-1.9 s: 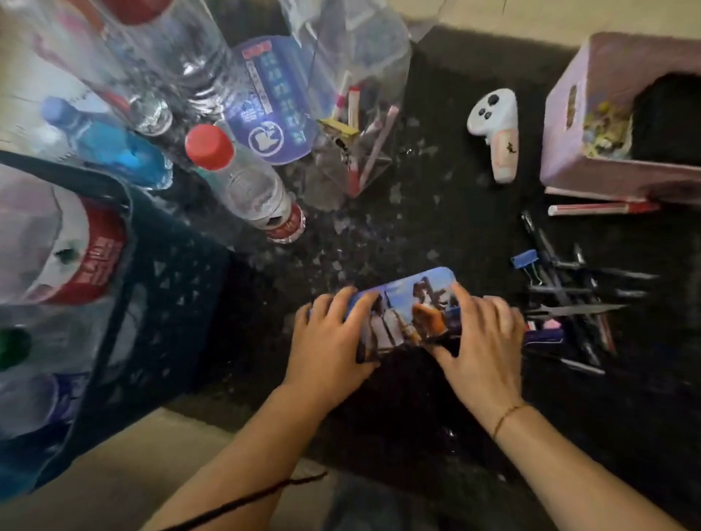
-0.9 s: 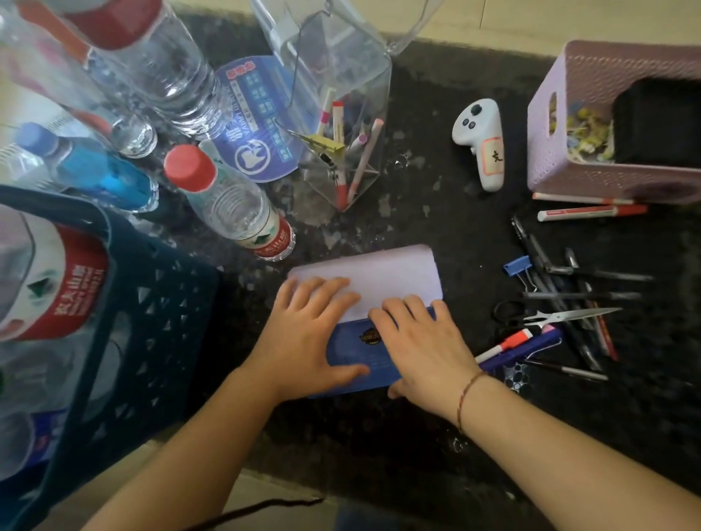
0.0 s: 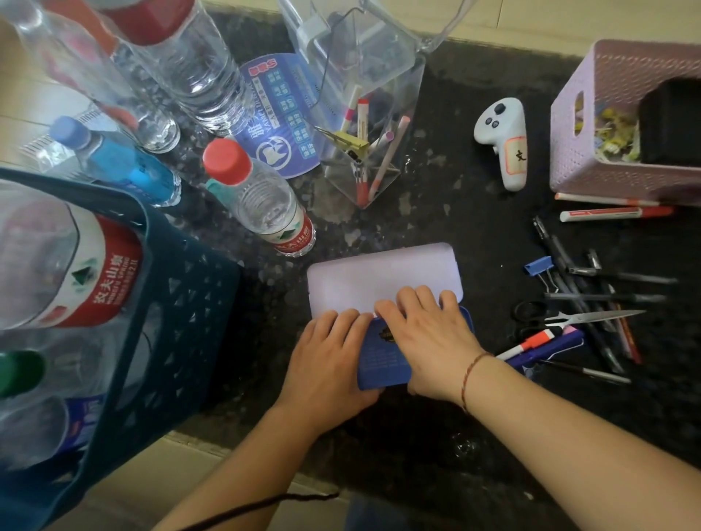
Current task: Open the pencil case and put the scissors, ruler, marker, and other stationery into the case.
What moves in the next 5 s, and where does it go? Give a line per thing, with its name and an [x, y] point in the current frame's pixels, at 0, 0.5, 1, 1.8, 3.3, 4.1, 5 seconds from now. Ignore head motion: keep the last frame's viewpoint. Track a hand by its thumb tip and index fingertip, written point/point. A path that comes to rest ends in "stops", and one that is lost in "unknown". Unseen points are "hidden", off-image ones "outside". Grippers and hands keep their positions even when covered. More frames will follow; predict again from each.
blue inner tray: [386, 350] [388, 351] [467, 360] outside outside stops
black-handled scissors: [572, 320] [572, 320] [572, 320] [572, 319] [380, 357] stops
dark blue pen: [545, 350] [545, 350] [545, 350] [545, 350] [545, 350] [528, 362] [383, 324]
left hand: [386, 387]/[369, 319] [386, 390]/[369, 324] [401, 402]/[401, 313] [525, 316]/[522, 299] [335, 349]/[334, 343] [369, 405]/[345, 315] [365, 399]/[361, 326]
right hand: [408, 369]/[378, 305] [419, 392]/[394, 316] [487, 397]/[488, 319] outside [405, 357]/[414, 352] [559, 352]/[548, 343] [394, 328]/[394, 321]

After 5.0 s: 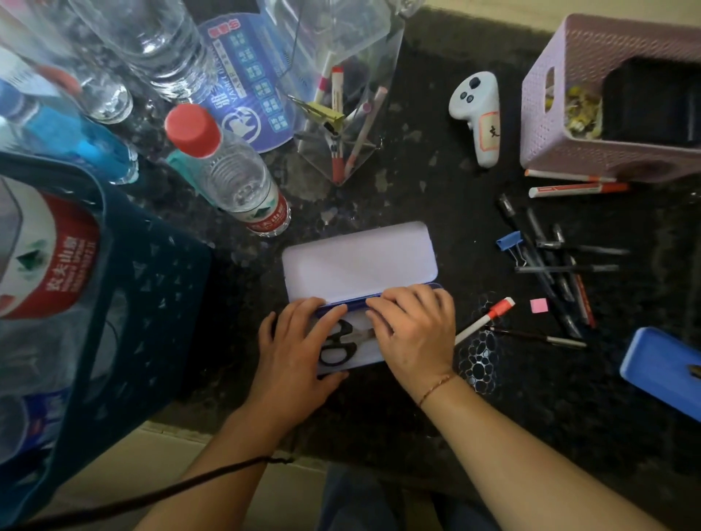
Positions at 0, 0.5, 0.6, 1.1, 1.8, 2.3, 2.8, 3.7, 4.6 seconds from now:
hinged metal pencil case: [365, 296] [366, 295] [366, 295] [366, 295] [366, 295] [366, 295] [366, 295] [366, 297] [396, 315]
small white marker with red cap: [483, 321] [473, 335] [464, 353] [379, 313] [376, 334] [370, 328] [377, 326] [395, 326] [395, 326]
left hand: [346, 376]/[340, 305] [349, 348]/[347, 328] [341, 345]/[342, 326] [331, 344]/[337, 321] [327, 347]/[336, 318] [322, 353]/[334, 324] [318, 354]/[334, 325] [342, 353]/[337, 309] [379, 391]/[375, 310]
right hand: [373, 305]/[373, 298] [487, 329]/[479, 326] [478, 336]/[470, 333] [403, 310]/[391, 306] [409, 302]/[412, 304] [394, 313]/[395, 306] [397, 314]/[402, 307] [509, 282]/[507, 273] [581, 194]/[585, 183]

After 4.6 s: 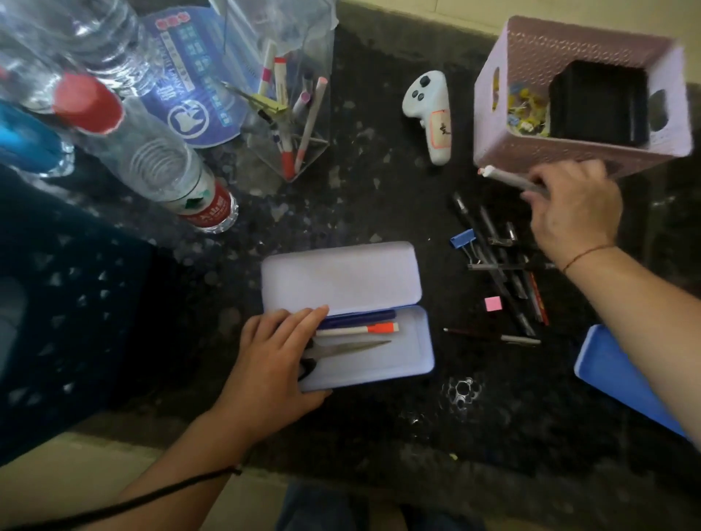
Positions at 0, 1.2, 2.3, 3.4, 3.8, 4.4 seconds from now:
hinged metal pencil case: [346, 314] [325, 328] stops
thick white marker with red cap: [520, 182] [352, 361] stops
dark brown pen with silver cap: [493, 336] hidden [485, 331] [345, 363] [352, 360] [358, 356]
left hand: [328, 395]/[323, 309] [365, 439]/[353, 343] [309, 406]/[301, 318] [311, 421]/[287, 333] [314, 418]/[314, 359] [313, 405]/[306, 338]
right hand: [531, 190]/[535, 180] [475, 358]/[474, 341] [510, 323]/[512, 321] [376, 378]/[364, 375] [386, 375]/[368, 372] [460, 245]/[453, 221]

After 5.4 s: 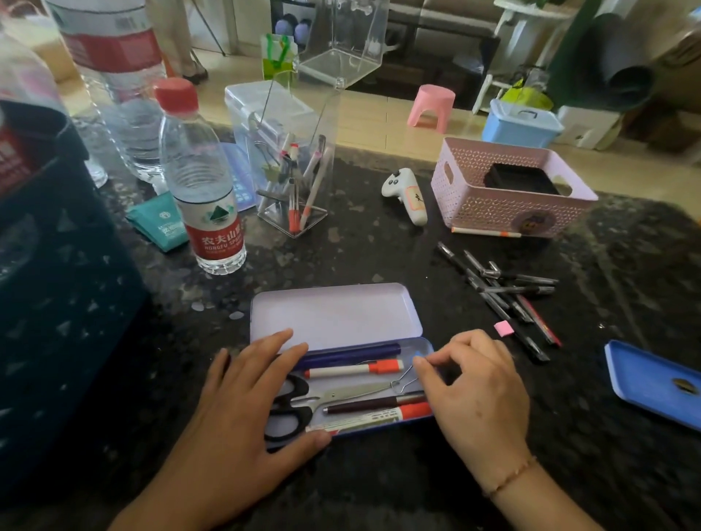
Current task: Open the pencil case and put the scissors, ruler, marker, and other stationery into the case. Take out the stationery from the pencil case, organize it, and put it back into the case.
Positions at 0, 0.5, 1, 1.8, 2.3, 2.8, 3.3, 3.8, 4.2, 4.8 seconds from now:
hinged metal pencil case: [342, 350] [342, 350] [342, 350] [385, 364] [380, 355] stops
blue inner tray: [659, 383] [659, 383] [659, 383] [570, 358] [382, 405] [390, 404] [394, 404] [381, 404] [382, 402] [375, 400]
left hand: [326, 432]/[308, 341] [288, 372]/[256, 309] [258, 354]/[253, 299] [347, 483]/[317, 332] [336, 468]/[313, 342] [343, 468]/[316, 341] [319, 473]/[309, 360] [349, 463]/[321, 353] [350, 445]/[326, 351] [381, 454]/[346, 356]
right hand: [415, 363]/[429, 372] [420, 352]/[425, 345] [434, 323]/[433, 302] [548, 425]/[558, 310] [415, 462]/[415, 325] [353, 441]/[363, 351] [309, 412]/[333, 355] [414, 416]/[435, 355] [400, 418]/[411, 350] [360, 427]/[385, 357]

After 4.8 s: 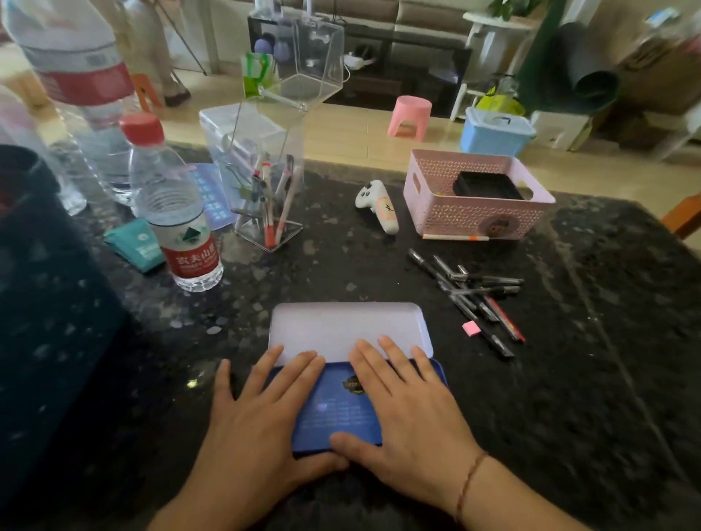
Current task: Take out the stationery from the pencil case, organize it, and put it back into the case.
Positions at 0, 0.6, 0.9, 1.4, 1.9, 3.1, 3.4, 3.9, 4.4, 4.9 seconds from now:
blue inner tray: [345, 403] [347, 406] [364, 404] [364, 404] [364, 404] [364, 404] [364, 404] [364, 404] [356, 406] [352, 406]
black gel pen: [486, 332] [486, 332] [492, 332] [505, 333] [363, 368] [314, 379] stops
black gel pen: hidden hidden [458, 284] [458, 284] [458, 284] [384, 395] [395, 353] [314, 408] [319, 394] [319, 394]
left hand: [350, 453]/[319, 363] [359, 455]/[318, 370] [359, 455]/[328, 367] [377, 456]/[348, 342] [352, 430]/[344, 378] [340, 457]/[309, 327] [322, 408]/[301, 324] [259, 433]/[269, 319] [307, 463]/[295, 327] [305, 465]/[292, 325]
right hand: [330, 429]/[356, 361] [335, 452]/[352, 341] [462, 343]/[472, 321] [520, 365]/[520, 358] [386, 366]/[400, 371] [448, 396]/[444, 396] [482, 318]/[461, 321] [304, 413]/[292, 401] [343, 455]/[336, 356] [358, 464]/[344, 355]

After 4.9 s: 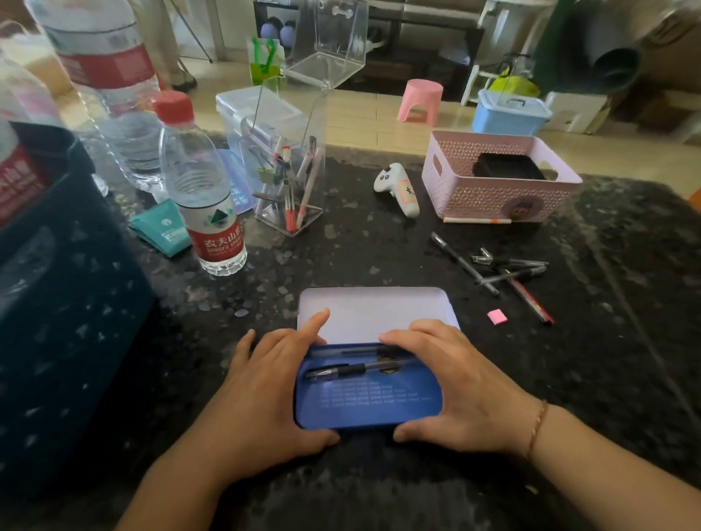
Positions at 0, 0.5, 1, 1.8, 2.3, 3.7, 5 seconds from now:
blue inner tray: [386, 384] [390, 384] [393, 382] [427, 349] [591, 382] [611, 392] [594, 388]
left hand: [341, 440]/[325, 304] [343, 436]/[347, 316] [347, 435]/[355, 316] [355, 442]/[335, 298] [388, 408]/[377, 356] [380, 400]/[369, 351] [380, 444]/[364, 321]
right hand: [393, 440]/[377, 334] [390, 438]/[376, 347] [390, 440]/[366, 341] [438, 409]/[417, 299] [601, 438]/[580, 341] [449, 363]/[436, 348] [595, 457]/[581, 344]

